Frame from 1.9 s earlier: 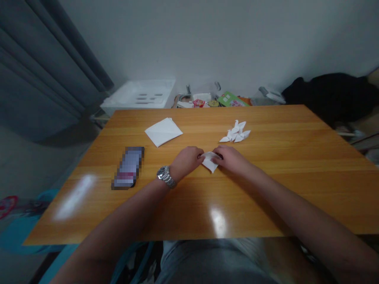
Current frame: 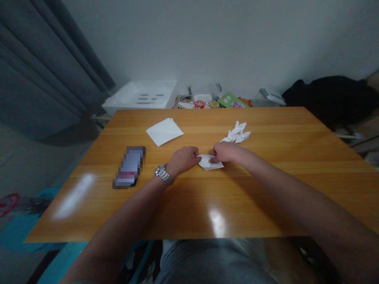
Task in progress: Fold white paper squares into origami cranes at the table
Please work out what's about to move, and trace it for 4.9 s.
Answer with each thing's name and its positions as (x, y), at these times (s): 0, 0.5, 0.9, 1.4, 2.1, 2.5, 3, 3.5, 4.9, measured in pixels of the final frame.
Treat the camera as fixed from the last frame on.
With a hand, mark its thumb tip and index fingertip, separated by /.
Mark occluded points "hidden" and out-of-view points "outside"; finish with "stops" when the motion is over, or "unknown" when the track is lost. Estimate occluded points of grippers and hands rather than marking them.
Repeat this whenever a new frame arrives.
left hand: (200, 158)/(196, 159) (203, 162)/(203, 160) (204, 160)/(204, 160) (206, 158)/(206, 160) (204, 162)/(207, 155) (202, 164)/(207, 159) (208, 162)/(208, 159) (210, 162)/(208, 163) (207, 160)/(204, 162)
right hand: (212, 163)/(216, 160) (212, 163)/(214, 163) (212, 163)/(210, 161) (211, 163)/(208, 161) (215, 162)/(210, 156) (214, 165)/(210, 160) (213, 164)/(213, 162) (214, 166)/(212, 165) (218, 156)/(215, 164)

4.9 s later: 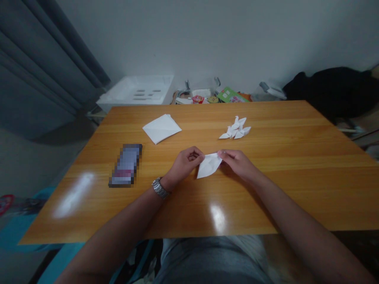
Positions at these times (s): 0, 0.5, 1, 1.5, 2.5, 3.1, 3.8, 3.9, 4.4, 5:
folded white origami paper: (209, 165) (209, 169) (209, 171) (208, 167) (209, 175) (210, 177) (209, 177) (209, 177) (211, 170) (210, 166)
left hand: (206, 157)/(203, 159) (207, 159)/(206, 161) (210, 161)/(206, 162) (208, 159)/(204, 160) (211, 160)/(209, 162) (212, 163)/(208, 165) (212, 163)/(208, 164) (212, 163)/(208, 164) (211, 160)/(208, 161) (208, 159)/(205, 163)
right hand: (217, 153)/(214, 161) (215, 155)/(210, 162) (213, 159)/(211, 164) (222, 149)/(214, 157) (214, 159)/(213, 161) (213, 160)/(211, 163) (213, 158)/(212, 162) (214, 157)/(212, 162) (217, 153)/(216, 156) (219, 152)/(219, 154)

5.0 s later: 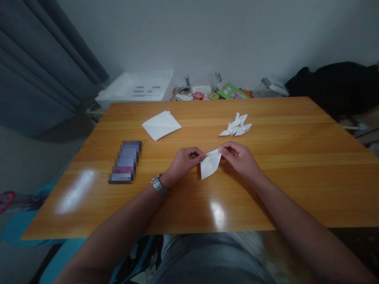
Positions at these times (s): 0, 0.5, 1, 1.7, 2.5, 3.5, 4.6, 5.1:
left hand: (208, 156)/(205, 160) (210, 158)/(208, 161) (208, 158)/(207, 150) (209, 157)/(210, 154) (205, 151)/(205, 151) (204, 149)/(206, 152) (204, 150)/(210, 156) (209, 157)/(208, 159)
right hand: (219, 149)/(219, 152) (214, 157)/(214, 159) (219, 150)/(219, 153) (213, 159)/(215, 162) (213, 158)/(216, 162) (213, 158)/(216, 163) (213, 159)/(215, 163) (213, 161)/(212, 159)

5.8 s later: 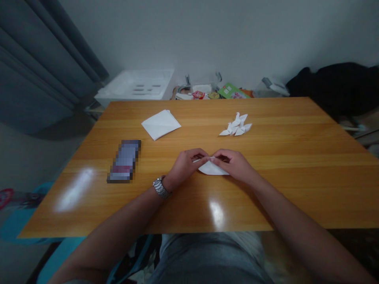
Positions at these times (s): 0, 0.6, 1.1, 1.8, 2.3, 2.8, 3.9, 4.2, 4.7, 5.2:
folded white origami paper: (212, 167) (214, 162) (214, 161) (213, 157) (213, 157) (210, 169) (205, 162) (206, 160) (212, 165) (210, 173)
left hand: (210, 159)/(208, 160) (208, 154)/(207, 158) (206, 152)/(206, 159) (205, 149)/(206, 156) (201, 145)/(207, 155) (210, 161)/(210, 161) (204, 153)/(203, 155) (204, 152)/(202, 151) (209, 158)/(207, 155) (209, 159)/(207, 158)
right hand: (212, 159)/(212, 163) (216, 154)/(216, 157) (215, 154)/(215, 156) (218, 152)/(218, 155) (218, 152)/(218, 155) (213, 161)/(213, 164) (214, 155)/(214, 153) (212, 158)/(212, 158) (215, 157)/(214, 161) (212, 163)/(210, 167)

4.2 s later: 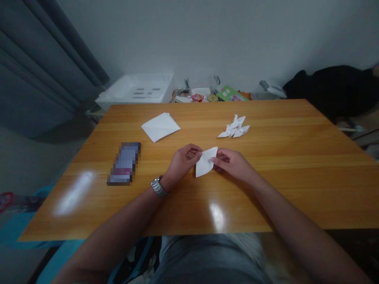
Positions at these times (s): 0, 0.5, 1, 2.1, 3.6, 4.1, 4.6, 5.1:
folded white origami paper: (205, 162) (211, 167) (209, 175) (209, 162) (211, 163) (211, 161) (213, 159) (210, 157)
left hand: (203, 154)/(202, 153) (208, 160)/(207, 157) (208, 161)/(207, 160) (201, 160)/(203, 155) (210, 163)/(211, 160) (207, 162)/(210, 158) (212, 162)/(212, 157) (206, 157)/(207, 153)
right hand: (211, 159)/(211, 160) (214, 159)/(213, 163) (212, 165)/(210, 168) (215, 159)/(211, 155) (213, 161)/(212, 164) (215, 160)/(210, 159) (217, 158)/(211, 157) (213, 157)/(211, 156)

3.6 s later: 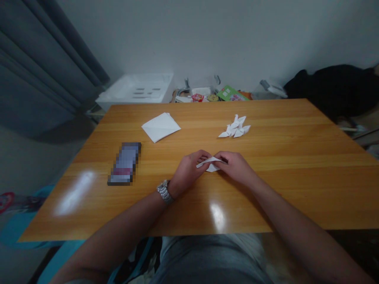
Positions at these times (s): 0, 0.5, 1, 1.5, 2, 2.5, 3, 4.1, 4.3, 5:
folded white origami paper: (211, 163) (211, 161) (213, 159) (210, 158) (210, 156) (210, 155) (212, 154) (208, 159) stops
left hand: (211, 163)/(211, 160) (208, 162)/(211, 158) (212, 162)/(212, 157) (207, 157)/(208, 153) (206, 156)/(206, 150) (207, 157)/(206, 154) (206, 158)/(207, 156) (208, 156)/(205, 156) stops
right hand: (214, 162)/(212, 164) (215, 161)/(210, 159) (217, 159)/(211, 157) (213, 157)/(211, 156) (213, 156)/(212, 156) (214, 157)/(212, 154) (216, 159)/(215, 154) (219, 153)/(213, 150) stops

